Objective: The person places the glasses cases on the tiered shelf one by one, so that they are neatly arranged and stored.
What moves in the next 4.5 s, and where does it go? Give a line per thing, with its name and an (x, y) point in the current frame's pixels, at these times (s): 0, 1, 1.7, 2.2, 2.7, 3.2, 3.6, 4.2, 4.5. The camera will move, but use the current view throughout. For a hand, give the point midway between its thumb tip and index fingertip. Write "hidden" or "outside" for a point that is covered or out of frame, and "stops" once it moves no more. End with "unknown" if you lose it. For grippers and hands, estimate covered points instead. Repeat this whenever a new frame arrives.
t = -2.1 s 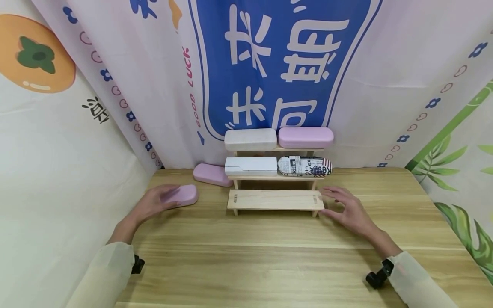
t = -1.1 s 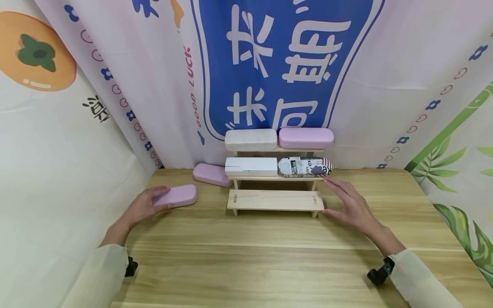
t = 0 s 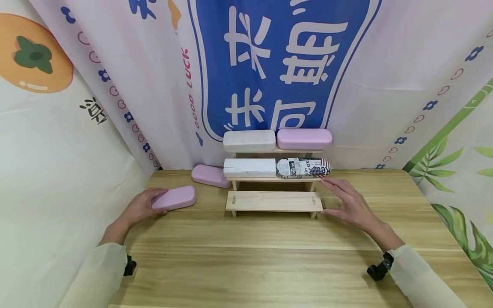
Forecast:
pink glasses case: (173, 198) (173, 201) (174, 203) (174, 201) (175, 200) (183, 201) (192, 201) (204, 202) (210, 202)
left hand: (162, 200) (162, 203) (162, 204) (163, 203) (165, 203) (172, 203) (180, 204) (192, 205) (197, 205)

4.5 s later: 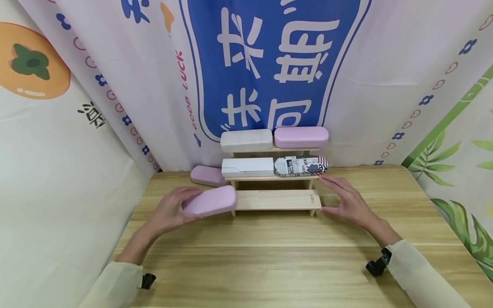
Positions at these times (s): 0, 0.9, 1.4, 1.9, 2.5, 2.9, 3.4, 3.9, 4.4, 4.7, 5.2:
pink glasses case: (209, 202) (226, 204) (237, 203) (245, 203) (257, 201) (266, 198) (274, 199) (283, 198) (290, 198) (294, 198) (297, 197)
left hand: (196, 206) (213, 206) (225, 205) (232, 204) (244, 202) (252, 200) (259, 200) (268, 199) (276, 199) (279, 198) (282, 196)

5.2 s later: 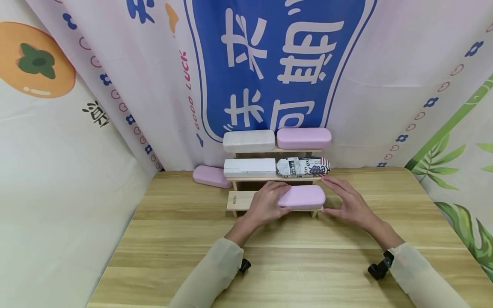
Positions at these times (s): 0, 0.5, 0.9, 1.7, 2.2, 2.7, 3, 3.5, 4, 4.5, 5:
left hand: (284, 197) (285, 196) (287, 196) (285, 198) (275, 199) (259, 200) (249, 200) (225, 194) (211, 184) (206, 179) (205, 179)

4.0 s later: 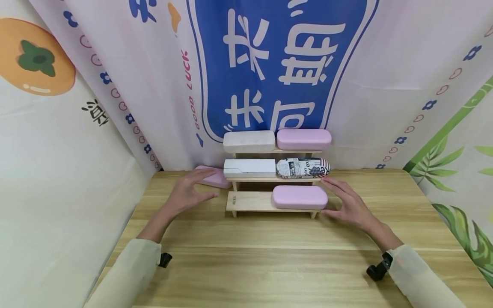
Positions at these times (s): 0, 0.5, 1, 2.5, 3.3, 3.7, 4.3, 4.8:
pink glasses case: (213, 177) (213, 177) (212, 177) (213, 178) (213, 181) (211, 184) (205, 188) (199, 191)
left hand: (211, 184) (206, 179) (205, 179) (207, 178) (205, 181) (203, 183) (197, 187) (189, 191)

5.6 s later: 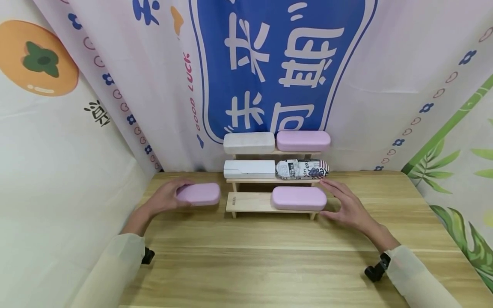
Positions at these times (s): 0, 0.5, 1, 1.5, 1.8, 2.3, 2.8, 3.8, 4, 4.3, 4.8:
pink glasses case: (197, 194) (202, 196) (211, 197) (222, 198) (227, 199) (234, 198) (238, 199) (243, 199) stops
left hand: (187, 194) (193, 197) (202, 198) (213, 199) (218, 199) (225, 199) (228, 199) (235, 199) stops

